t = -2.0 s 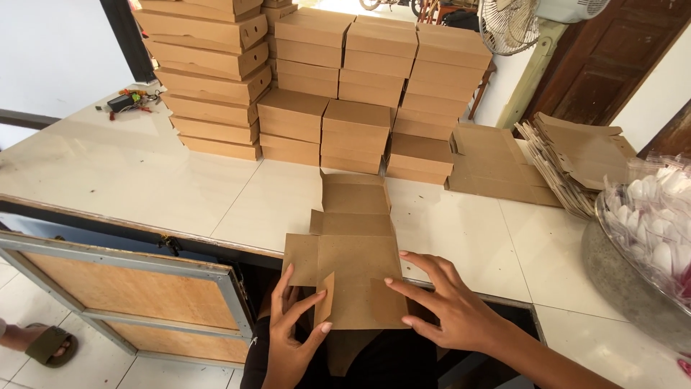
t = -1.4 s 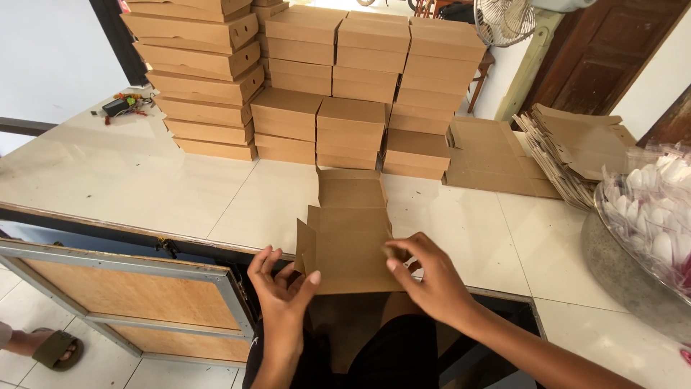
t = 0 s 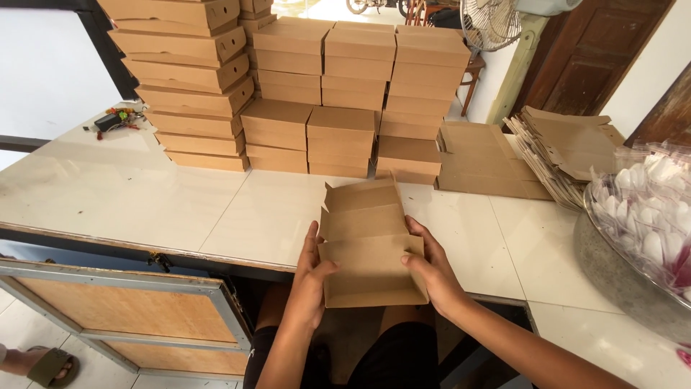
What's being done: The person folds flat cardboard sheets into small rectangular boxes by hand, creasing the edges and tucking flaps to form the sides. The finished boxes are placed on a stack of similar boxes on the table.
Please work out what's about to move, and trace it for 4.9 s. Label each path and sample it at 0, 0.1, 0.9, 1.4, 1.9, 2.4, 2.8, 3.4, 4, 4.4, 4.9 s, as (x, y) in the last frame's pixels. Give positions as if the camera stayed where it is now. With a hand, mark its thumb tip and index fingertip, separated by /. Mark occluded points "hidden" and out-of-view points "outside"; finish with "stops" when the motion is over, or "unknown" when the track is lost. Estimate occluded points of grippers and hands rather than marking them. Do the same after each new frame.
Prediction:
brown cardboard box: (367, 246) (373, 246) (398, 243) (396, 245) (397, 237) (396, 255) (391, 255) (397, 241) (403, 241) stops
left hand: (336, 265)/(316, 222) (340, 263)/(329, 217) (366, 228)/(366, 219) (358, 209)/(370, 196) (349, 211)/(350, 183) (349, 209)/(364, 194) (341, 211)/(348, 193) (363, 210)/(362, 200) (328, 214)/(363, 181) (380, 230)/(380, 198) (376, 213)/(368, 206)
right hand: (405, 256)/(404, 219) (411, 259)/(409, 214) (430, 224)/(420, 212) (442, 215)/(448, 188) (450, 213)/(443, 198) (448, 222)/(455, 184) (423, 350)/(438, 217) (437, 246)/(468, 175) (446, 228)/(428, 203) (447, 226)/(433, 198) (444, 223)/(431, 198)

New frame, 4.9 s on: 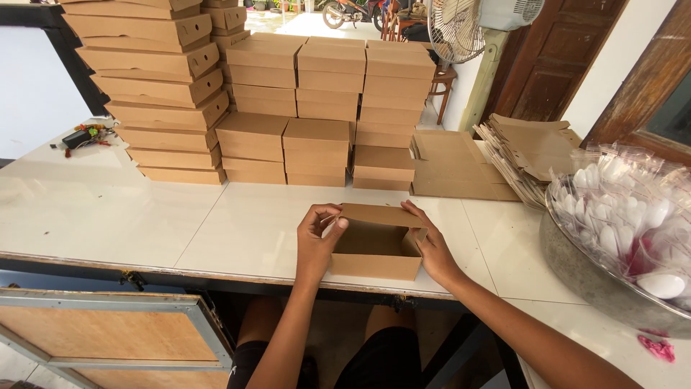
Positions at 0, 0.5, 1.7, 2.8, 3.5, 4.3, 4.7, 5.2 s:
left hand: (349, 219)/(341, 213) (334, 218)/(342, 211) (344, 219)/(342, 213) (346, 206)/(359, 203) (336, 201)/(340, 190) (351, 221)/(357, 207) (363, 260)/(352, 207) (349, 236)/(348, 207)
right hand: (413, 226)/(402, 202) (414, 222)/(401, 202) (424, 233)/(406, 203) (421, 223)/(412, 197) (398, 239)/(400, 208) (403, 214)/(405, 213) (420, 219)/(412, 203) (424, 212)/(412, 225)

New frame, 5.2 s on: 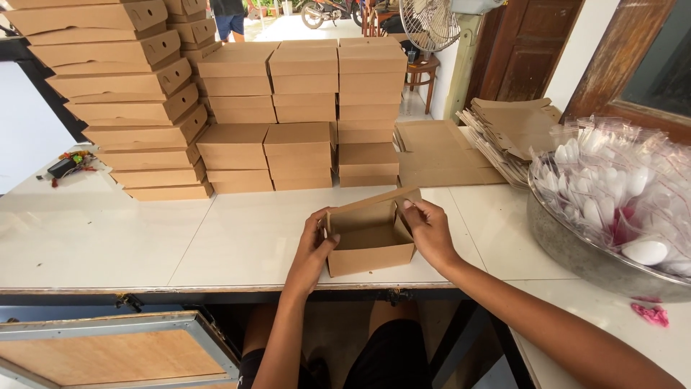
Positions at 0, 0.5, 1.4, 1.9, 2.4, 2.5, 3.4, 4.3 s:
left hand: (337, 238)/(334, 208) (326, 245)/(334, 213) (332, 241)/(339, 205) (338, 270)/(334, 241) (320, 257)/(328, 232) (317, 263)/(331, 233) (319, 252)/(318, 237) (323, 250)/(320, 230)
right hand: (411, 205)/(401, 219) (410, 210)/(393, 195) (412, 253)/(397, 217) (412, 260)/(406, 214) (418, 247)/(407, 223) (422, 247)/(408, 224) (407, 252)/(395, 231) (401, 254)/(395, 229)

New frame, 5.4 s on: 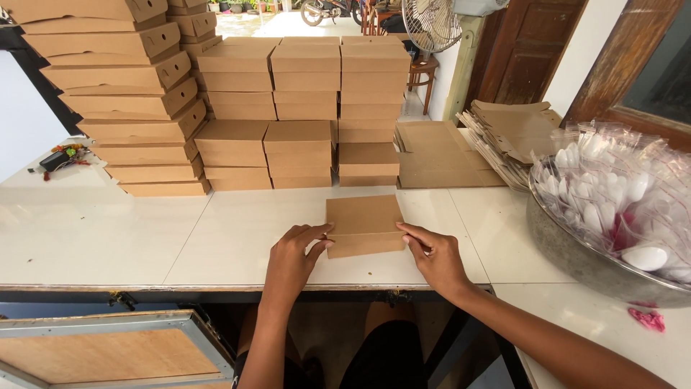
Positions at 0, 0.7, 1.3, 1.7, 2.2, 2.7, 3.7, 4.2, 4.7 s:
brown cardboard box: (365, 225) (361, 222) (352, 152) (335, 151) (338, 148) (346, 151) stops
flat cardboard sheet: (442, 153) (442, 153) (442, 153) (442, 153) (442, 153) (442, 153) (430, 154) (429, 147) (413, 147)
left hand: (330, 243)/(333, 227) (329, 239)/(331, 225) (324, 243)/(328, 226) (307, 263)/(317, 257) (307, 261)/(314, 257) (308, 262)/(315, 255) (308, 265)/(316, 256) (307, 266)/(316, 257) (301, 275)/(310, 258)
right hand: (407, 240)/(396, 222) (404, 234)/(399, 227) (401, 156)/(399, 148) (385, 152)/(381, 140) (395, 157)/(390, 155) (409, 177)/(421, 159) (419, 180)/(425, 186) (452, 166)/(454, 156) (448, 116)/(443, 109)

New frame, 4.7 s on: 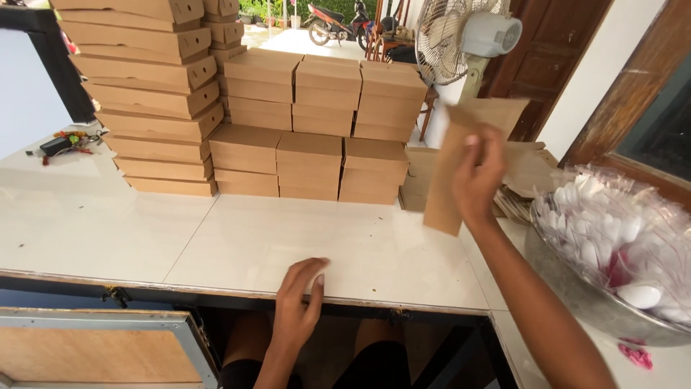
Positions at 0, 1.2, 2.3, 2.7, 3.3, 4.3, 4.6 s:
flat cardboard sheet: (462, 160) (310, 272) (314, 280) (342, 268) (352, 262) (362, 248) (367, 251)
left hand: (320, 278)/(329, 262) (275, 324)/(271, 292) (270, 258)/(270, 260) (319, 264)/(301, 253) (361, 276)/(343, 249) (295, 266)/(296, 247) (300, 247)/(302, 235)
right hand: (477, 136)/(472, 130) (363, 300)/(346, 298) (387, 263)/(389, 253) (399, 250)/(392, 231) (398, 253)/(383, 247) (381, 321)/(379, 275) (365, 292)/(370, 276)

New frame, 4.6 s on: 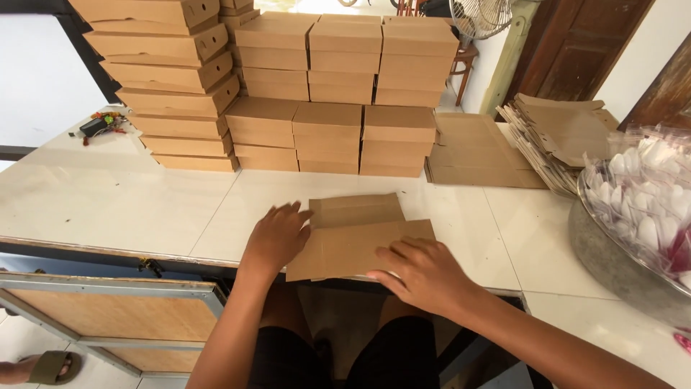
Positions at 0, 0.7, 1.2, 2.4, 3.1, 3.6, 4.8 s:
flat cardboard sheet: (354, 238) (337, 242) (326, 255) (337, 263) (349, 264) (350, 257) (354, 270)
left hand: (311, 226)/(313, 214) (311, 213)/(312, 208) (271, 216)/(286, 212) (287, 221)/(301, 198) (358, 252)/(339, 220) (351, 213)/(345, 202) (355, 225)/(346, 203)
right hand: (372, 274)/(378, 258) (363, 269)/(361, 213) (361, 284)/(342, 246) (416, 261)/(368, 248) (431, 260)/(372, 245) (416, 260)/(379, 255) (391, 259)/(375, 231)

